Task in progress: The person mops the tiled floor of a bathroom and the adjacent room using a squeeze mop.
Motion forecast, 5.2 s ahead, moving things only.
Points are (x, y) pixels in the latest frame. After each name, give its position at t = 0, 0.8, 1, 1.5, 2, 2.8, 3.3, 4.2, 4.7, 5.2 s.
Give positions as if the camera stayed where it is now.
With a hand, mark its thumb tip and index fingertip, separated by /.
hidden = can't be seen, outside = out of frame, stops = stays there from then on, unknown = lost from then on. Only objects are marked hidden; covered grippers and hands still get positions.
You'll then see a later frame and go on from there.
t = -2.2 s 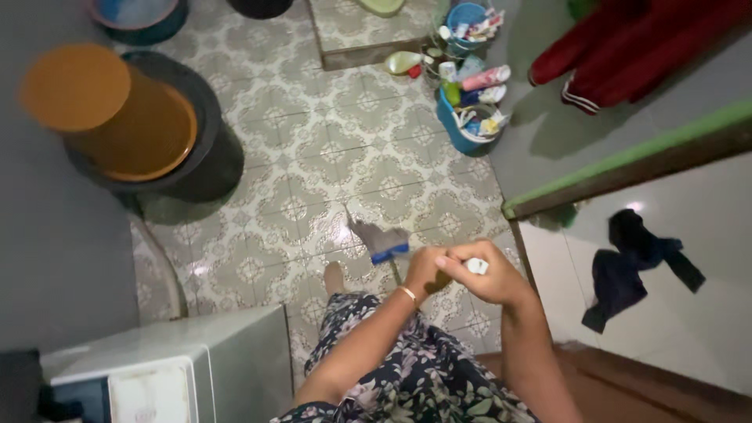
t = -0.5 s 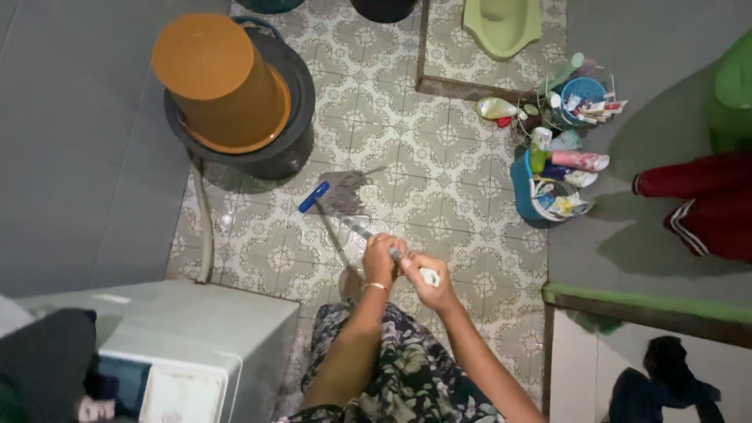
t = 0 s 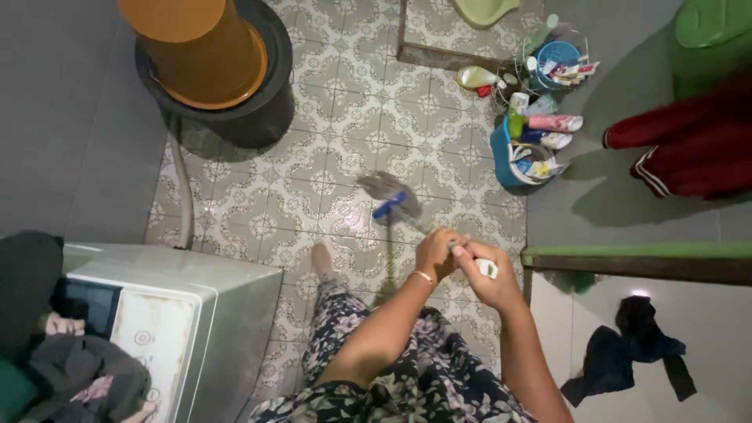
mop with blue head and grey strings: (410, 220) (233, 181) (200, 171) (187, 179) (141, 144) (132, 96) (155, 144) (130, 176) (171, 192) (133, 210)
left hand: (466, 240)/(457, 246) (297, 193)/(295, 197) (260, 187)/(257, 194) (263, 164)/(271, 180) (206, 126)/(210, 140) (214, 88)/(213, 100) (214, 104)/(218, 108) (203, 152)/(206, 161) (199, 128)/(210, 133) (182, 164)/(197, 176)
right hand: (459, 252)/(462, 268) (274, 204)/(286, 216) (232, 204)/(242, 214) (247, 175)/(261, 188) (187, 132)/(205, 141) (189, 77)/(205, 90) (203, 80)/(224, 90) (179, 155)/(197, 154) (138, 106)/(172, 109) (156, 169)/(183, 168)

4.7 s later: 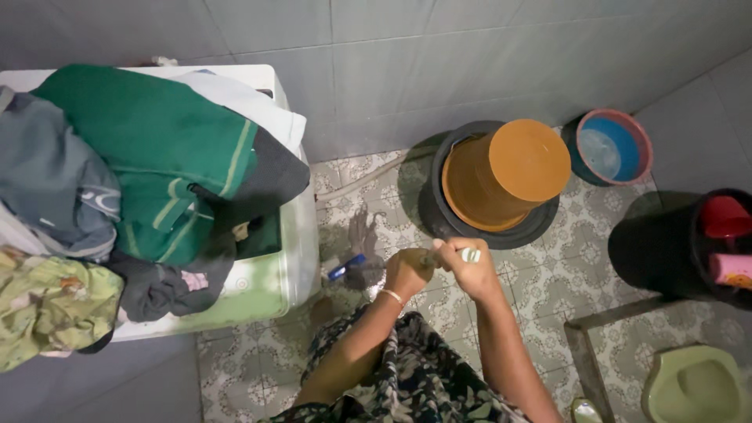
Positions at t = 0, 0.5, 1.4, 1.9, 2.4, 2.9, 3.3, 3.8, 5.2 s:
mop with blue head and grey strings: (371, 266) (346, 241) (329, 381) (377, 376) outside outside outside outside outside
left hand: (433, 257)/(431, 262) (397, 252)/(390, 263) (384, 407)/(385, 402) (384, 421)/(371, 417) outside outside outside outside outside
right hand: (437, 242)/(445, 267) (389, 272)/(397, 289) (358, 389)/(352, 415) outside outside outside outside outside outside

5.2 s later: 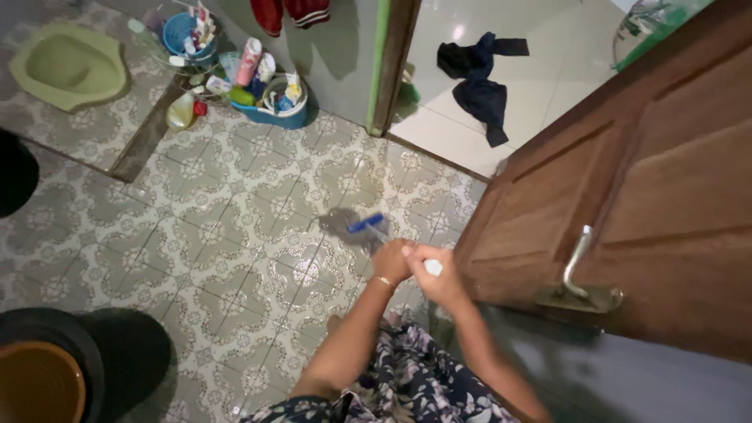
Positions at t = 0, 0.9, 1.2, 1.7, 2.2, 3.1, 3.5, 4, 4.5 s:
mop with blue head and grey strings: (376, 233) (415, 234) (409, 206) (400, 237) (400, 247) (489, 172) (483, 184) (416, 234) (352, 309)
left hand: (421, 252)/(412, 254) (435, 265)/(427, 268) (416, 250)/(414, 234) (409, 283)/(409, 275) (414, 302)/(417, 292) (476, 234)/(482, 227) (467, 243)/(473, 236) (387, 289)/(396, 286) (317, 374)/(321, 368)
right hand: (408, 253)/(411, 267) (424, 284)/(423, 292) (401, 250)/(401, 258) (399, 261)/(394, 275) (402, 282)/(397, 297) (476, 221)/(473, 234) (467, 226)/(462, 240) (375, 273)/(371, 277) (296, 369)/(295, 372)

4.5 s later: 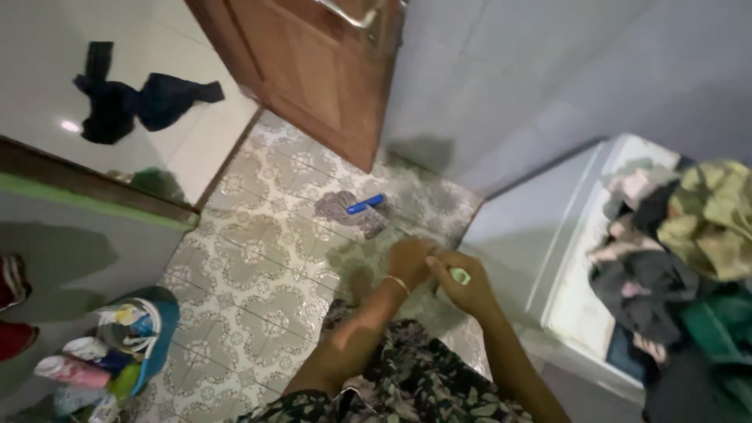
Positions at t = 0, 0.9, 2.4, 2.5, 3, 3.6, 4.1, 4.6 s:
mop with blue head and grey strings: (382, 219) (411, 227) (470, 227) (471, 239) (472, 236) (423, 337) (380, 412) (385, 373)
left hand: (437, 256)/(433, 253) (409, 276)/(415, 269) (455, 288)/(455, 288) (456, 305)/(459, 307) (467, 292)/(464, 290) (421, 405)/(417, 399) outside outside
right hand: (432, 262)/(435, 265) (392, 290)/(393, 293) (454, 296)/(452, 294) (453, 319)/(445, 321) (467, 305)/(458, 309) outside outside outside

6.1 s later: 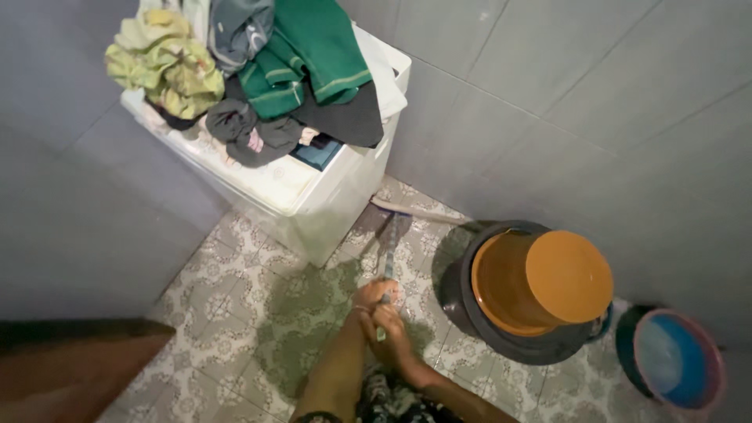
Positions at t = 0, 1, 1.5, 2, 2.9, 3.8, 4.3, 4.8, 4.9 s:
mop with blue head and grey strings: (391, 246) (346, 305) (394, 238) (429, 205) (382, 312) (485, 232) (453, 260) (414, 314) (411, 332)
left hand: (396, 295)/(394, 293) (374, 343)/(369, 344) (391, 292)/(389, 288) (422, 254)/(421, 243) (370, 367)/(367, 365) (475, 288)/(472, 280) (447, 315)/(445, 310) (394, 369)/(392, 364) (389, 381)/(386, 374)
right hand: (364, 317)/(372, 326) (318, 344)/(315, 368) (352, 294)/(351, 303) (404, 242)/(401, 253) (337, 371)/(331, 386) (469, 276)/(463, 286) (435, 307)/(429, 321) (375, 344)/(364, 357) (370, 347)/(361, 356)

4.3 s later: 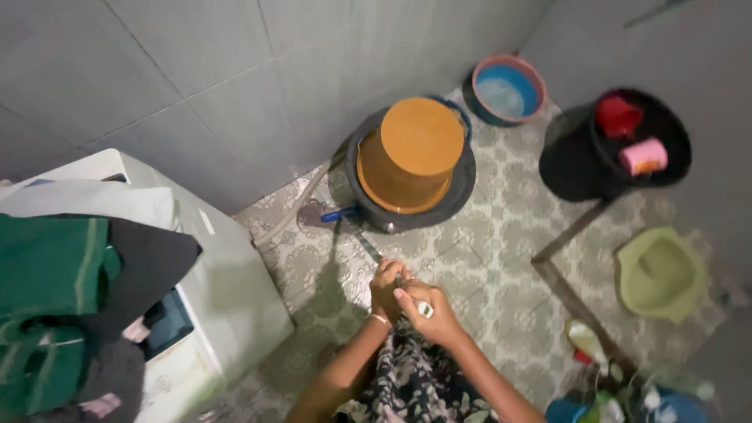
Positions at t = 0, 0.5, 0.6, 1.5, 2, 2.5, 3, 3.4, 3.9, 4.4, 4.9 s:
mop with blue head and grey strings: (364, 243) (393, 309) (407, 323) (451, 343) (478, 286) (502, 314) (536, 285) (553, 217) (549, 202) (553, 288) (569, 268)
left hand: (406, 272)/(402, 271) (427, 347)/(422, 346) (435, 359)/(427, 357) (482, 388)/(471, 387) (466, 332)/(462, 327) (497, 358)/(486, 354) (531, 322)/(521, 324) (547, 260)/(543, 259) (539, 252)/(529, 250) (545, 332)/(542, 332) (548, 314)/(540, 310)
right hand: (399, 293)/(407, 304) (404, 374)/(410, 388) (405, 383)/(408, 393) (476, 409)/outside (468, 348)/(464, 354) (496, 374)/(494, 385) (530, 336)/(533, 346) (553, 255)/(549, 258) (552, 239)/(549, 243) (571, 325)/(567, 332) (570, 306)/(565, 306)

